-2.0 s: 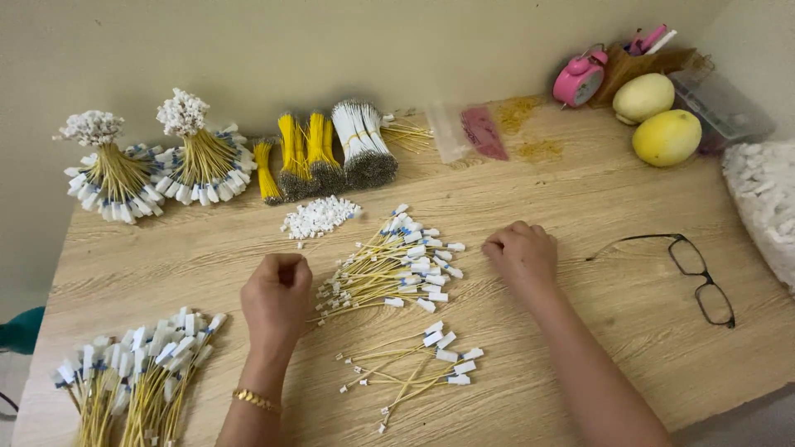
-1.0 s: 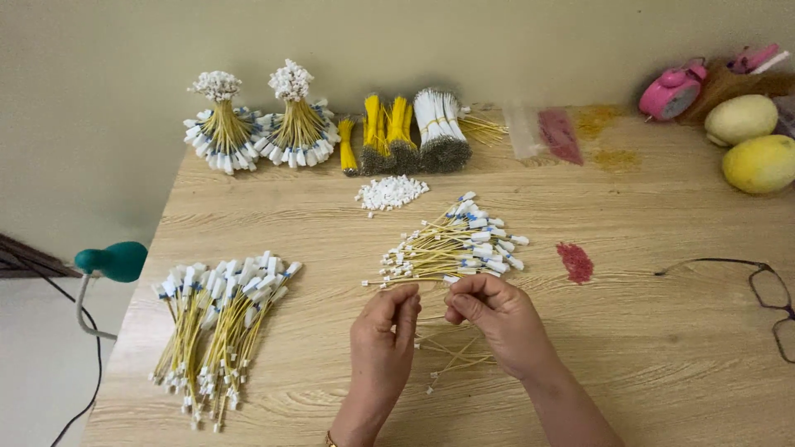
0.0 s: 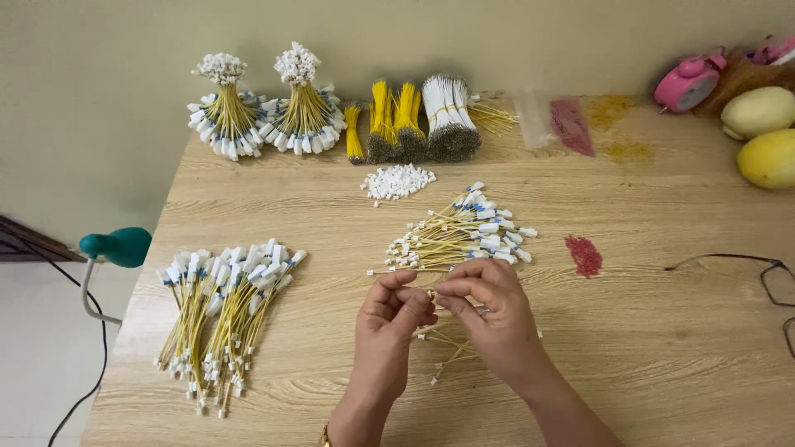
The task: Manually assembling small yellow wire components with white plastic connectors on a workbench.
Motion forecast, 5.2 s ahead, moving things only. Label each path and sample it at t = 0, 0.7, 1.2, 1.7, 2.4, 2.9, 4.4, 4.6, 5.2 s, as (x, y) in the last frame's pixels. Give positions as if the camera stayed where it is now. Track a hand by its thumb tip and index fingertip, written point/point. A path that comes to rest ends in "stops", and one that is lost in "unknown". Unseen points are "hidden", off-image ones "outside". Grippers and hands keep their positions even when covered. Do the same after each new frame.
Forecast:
yellow wire with white connectors: (441, 279) (433, 296) (431, 288) hidden hidden hidden hidden hidden hidden
yellow wire with white connectors: (420, 268) (420, 268) (420, 268) (420, 268) (439, 260) (426, 251) (437, 253) (438, 252) (431, 268)
left hand: (421, 296)/(415, 277) (425, 303)/(421, 284) (423, 300)/(421, 282) (398, 293)/(396, 284) (439, 263)/(430, 253) (399, 252)/(393, 241) (390, 262)/(392, 255) (393, 266)/(396, 260) (403, 292)/(409, 280)
right hand: (441, 301)/(441, 290) (438, 307)/(437, 299) (439, 304)/(432, 297) (568, 266)/(574, 250) (583, 275)/(596, 276) (595, 273)/(602, 271) (594, 286)/(598, 278) (585, 286)/(591, 280) (564, 289)/(564, 286)

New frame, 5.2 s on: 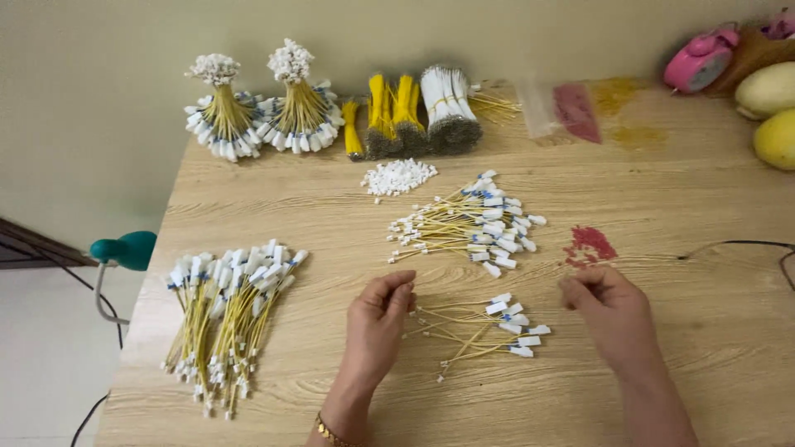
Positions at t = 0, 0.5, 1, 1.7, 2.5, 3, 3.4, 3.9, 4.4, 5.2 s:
yellow wire with white connectors: (435, 264) (445, 276) (439, 306) (444, 302) (464, 301) hidden hidden hidden hidden hidden
left hand: (407, 289)/(413, 278) (418, 300)/(418, 286) (430, 314)/(423, 286) (432, 316)/(426, 283) (431, 319)/(431, 292) (396, 265)/(389, 251) (419, 257)/(416, 249) (429, 252)/(421, 246) (427, 249)/(418, 249) (430, 278)/(432, 271)
right hand: (572, 283)/(572, 280) (460, 309)/(452, 300) (447, 318)/(441, 307) (447, 323)/(445, 315) (475, 293)/(471, 287) (557, 260)/(564, 255) (564, 257)/(568, 251) (550, 264)/(554, 260) (553, 277)/(553, 272) (490, 289)/(484, 281)

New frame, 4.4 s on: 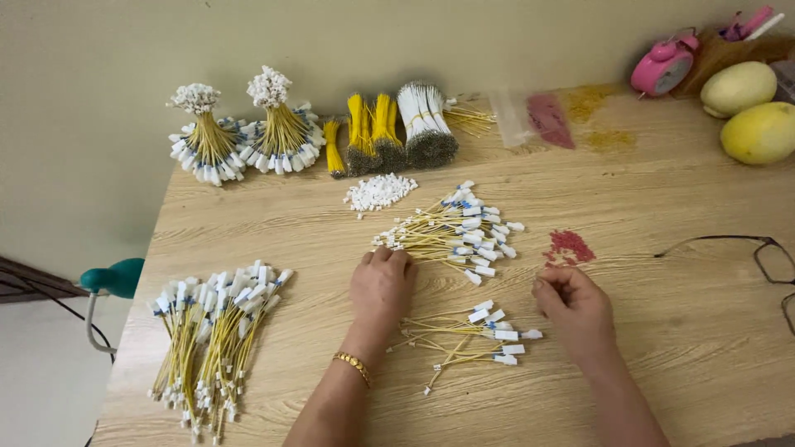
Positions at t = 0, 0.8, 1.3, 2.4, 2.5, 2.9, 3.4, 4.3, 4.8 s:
yellow wire with white connectors: hidden (439, 277) (428, 296) (412, 322) (414, 320) (416, 320) hidden hidden hidden
left hand: (412, 264)/(404, 264) (414, 294)/(417, 287) (394, 311)/(396, 304) (408, 329)/(403, 308) (406, 329)/(401, 308) (410, 333)/(408, 310) (383, 279)/(378, 269) (396, 237)/(392, 237) (395, 243)/(394, 238)
right hand: (539, 286)/(539, 281) (474, 303)/(468, 295) (431, 328)/(426, 314) (417, 338)/(413, 326) (420, 340)/(416, 328) (423, 336)/(416, 329) (547, 284)/(545, 272) (553, 299)/(558, 291) (552, 289)/(556, 285)

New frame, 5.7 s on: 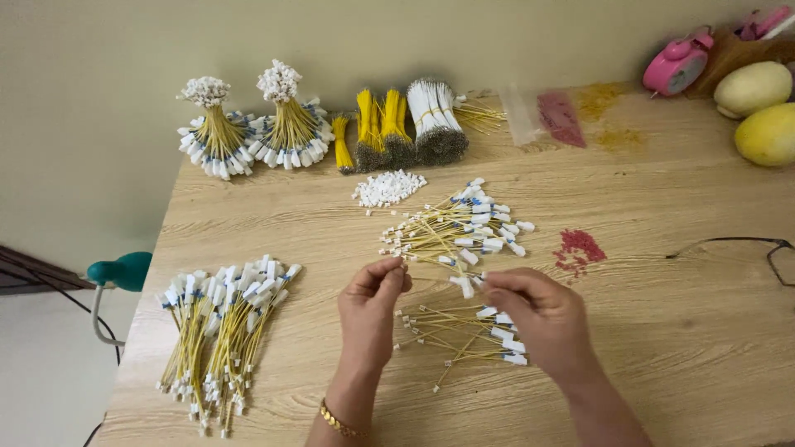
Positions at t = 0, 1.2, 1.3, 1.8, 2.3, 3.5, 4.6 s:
yellow wire with white connectors: (432, 278) (429, 304) (430, 308) (421, 330) hidden hidden hidden
yellow wire with white connectors: hidden hidden hidden hidden hidden (428, 260) (423, 312)
left hand: (400, 272)/(404, 264) (423, 317)/(415, 290) (423, 322)/(415, 291) (411, 346)/(403, 307) (401, 274)/(401, 265) (405, 277)/(405, 272) (405, 316)/(404, 302)
right hand: (494, 294)/(491, 281) (435, 322)/(430, 312) (441, 327)/(430, 317) (426, 348)/(414, 336) (571, 286)/(567, 270) (543, 294)/(538, 290) (430, 324)/(423, 314)

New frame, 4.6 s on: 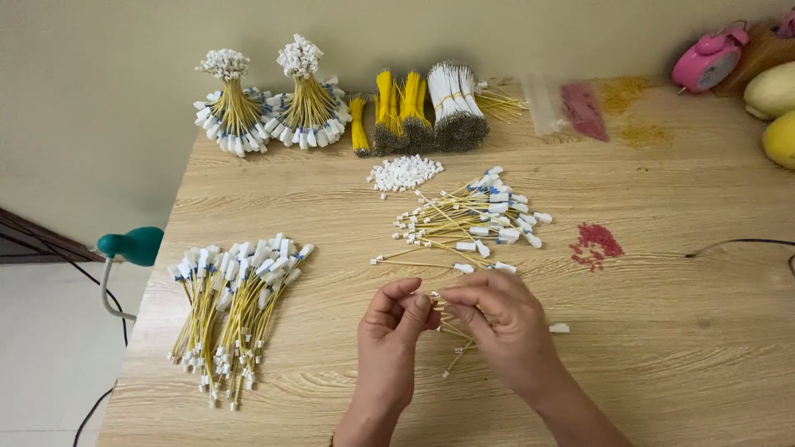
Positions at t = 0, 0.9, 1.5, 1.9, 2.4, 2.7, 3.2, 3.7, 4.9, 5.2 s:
yellow wire with white connectors: (450, 221) (450, 221) (450, 221) (450, 221) (450, 221) (450, 221) (450, 221) (448, 220) (437, 302) (439, 318)
left hand: (423, 299)/(421, 285) (436, 309)/(434, 287) (437, 317)/(437, 294) (383, 279)/(377, 264) (378, 265)/(374, 260) (378, 263)/(374, 261) (389, 254)/(382, 246) (417, 198)/(420, 194) (427, 308)/(425, 282) (428, 316)/(426, 286)
right hand: (449, 307)/(442, 296) (449, 316)/(448, 307) (456, 319)/(449, 310) (595, 272)/(607, 271) (593, 268)/(601, 271) (591, 267)/(597, 264) (568, 274)/(561, 269) (547, 286)/(540, 276) (441, 309)/(440, 301) (445, 324)/(438, 311)

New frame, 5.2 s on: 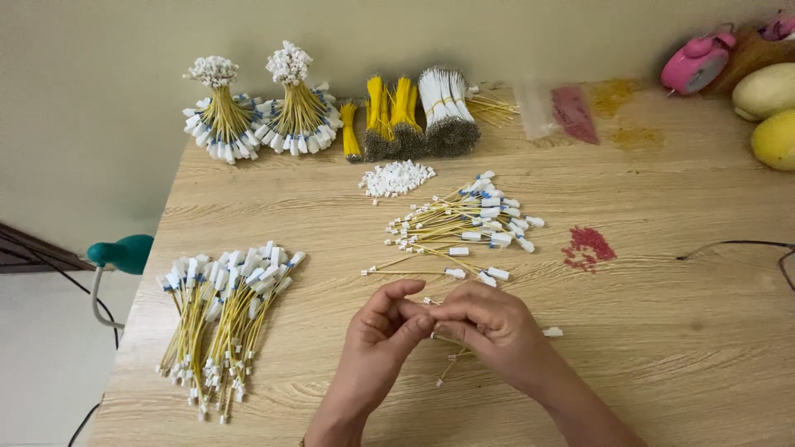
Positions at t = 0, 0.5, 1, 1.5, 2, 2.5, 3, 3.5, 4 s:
yellow wire with white connectors: hidden hidden hidden hidden hidden (457, 255) (452, 256) (454, 255) (442, 299)
left hand: (425, 319)/(423, 289) (423, 332)/(424, 304) (411, 246)/(417, 236) (420, 246)/(418, 242) (420, 250)/(422, 244) (419, 247)/(418, 238) (408, 247)/(408, 242) (411, 270)/(415, 263) (424, 307)/(415, 288)
right hand: (442, 327)/(435, 314) (438, 334)/(428, 323) (506, 298)/(502, 286) (594, 286)/(593, 281) (582, 306)/(585, 297) (581, 298)/(588, 291) (599, 291)/(607, 282) (553, 292)/(552, 277) (447, 311)/(444, 300)

